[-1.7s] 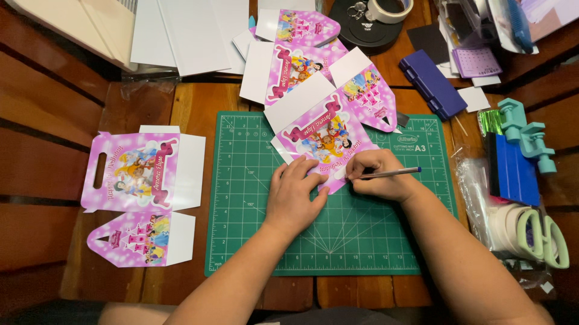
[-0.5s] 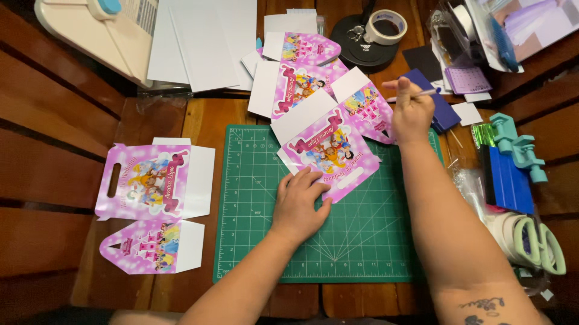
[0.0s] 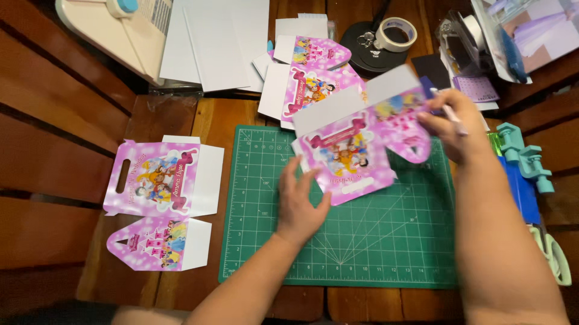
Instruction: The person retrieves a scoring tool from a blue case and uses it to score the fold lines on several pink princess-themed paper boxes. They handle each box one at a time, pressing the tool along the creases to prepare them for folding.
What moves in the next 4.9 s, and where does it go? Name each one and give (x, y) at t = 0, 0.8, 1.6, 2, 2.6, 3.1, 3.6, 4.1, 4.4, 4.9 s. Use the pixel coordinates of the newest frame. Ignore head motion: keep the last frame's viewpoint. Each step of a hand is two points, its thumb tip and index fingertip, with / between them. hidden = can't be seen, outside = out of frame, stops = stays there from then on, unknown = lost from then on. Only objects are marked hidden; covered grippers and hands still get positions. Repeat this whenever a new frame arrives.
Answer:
silver pen-shaped craft knife: (448, 112) (429, 194) (419, 201) (418, 202) (420, 199) (353, 182) (347, 173) stops
left hand: (327, 194)/(317, 172) (309, 170)/(306, 166) (300, 163)/(295, 158) (296, 164)/(293, 162) (295, 163)/(297, 160) (314, 170)/(315, 171) (315, 170)/(315, 175) (311, 167)/(312, 174) stops
right hand: (415, 120)/(430, 111) (406, 173)/(424, 181) (397, 181)/(413, 193) (395, 183)/(411, 195) (397, 181)/(415, 191) (331, 175)/(342, 174) (321, 170)/(330, 164) (318, 170)/(328, 165) stops

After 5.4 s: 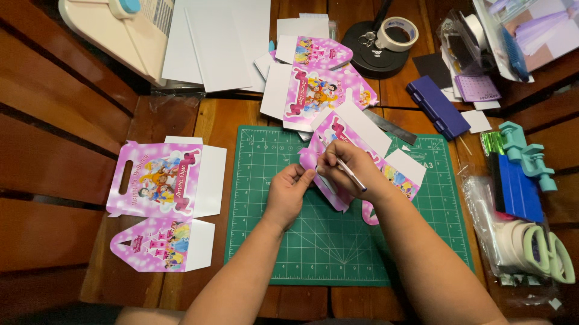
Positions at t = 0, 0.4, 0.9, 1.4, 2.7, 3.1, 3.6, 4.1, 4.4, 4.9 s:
pink princess paper box template: (356, 141) (351, 144) (358, 179) (263, 115) (285, 167) stops
silver pen-shaped craft knife: (347, 171) (366, 176) (448, 209) (475, 213) (383, 203) (380, 206) (379, 209) (377, 209) stops
left hand: (315, 169)/(314, 176) (314, 176)/(305, 166) (308, 200)/(316, 152) (329, 201)/(291, 155) (332, 192)/(340, 187) (332, 192)/(340, 187) (333, 192)/(341, 186) stops
right hand: (320, 172)/(331, 166) (336, 171)/(348, 163) (422, 196)/(431, 199) (471, 193)/(455, 185) (359, 191)/(356, 187) (355, 191)/(353, 186) (353, 194)/(352, 190) stops

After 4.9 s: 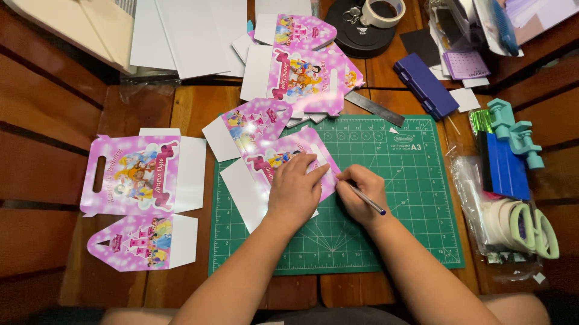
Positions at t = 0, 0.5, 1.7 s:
silver pen-shaped craft knife: (362, 196) (362, 199) (328, 142)
left hand: (317, 180)/(328, 169) (318, 180)/(328, 168) (310, 178)/(307, 153)
right hand: (343, 181)/(338, 180) (343, 183)/(339, 183) (313, 136)/(320, 129)

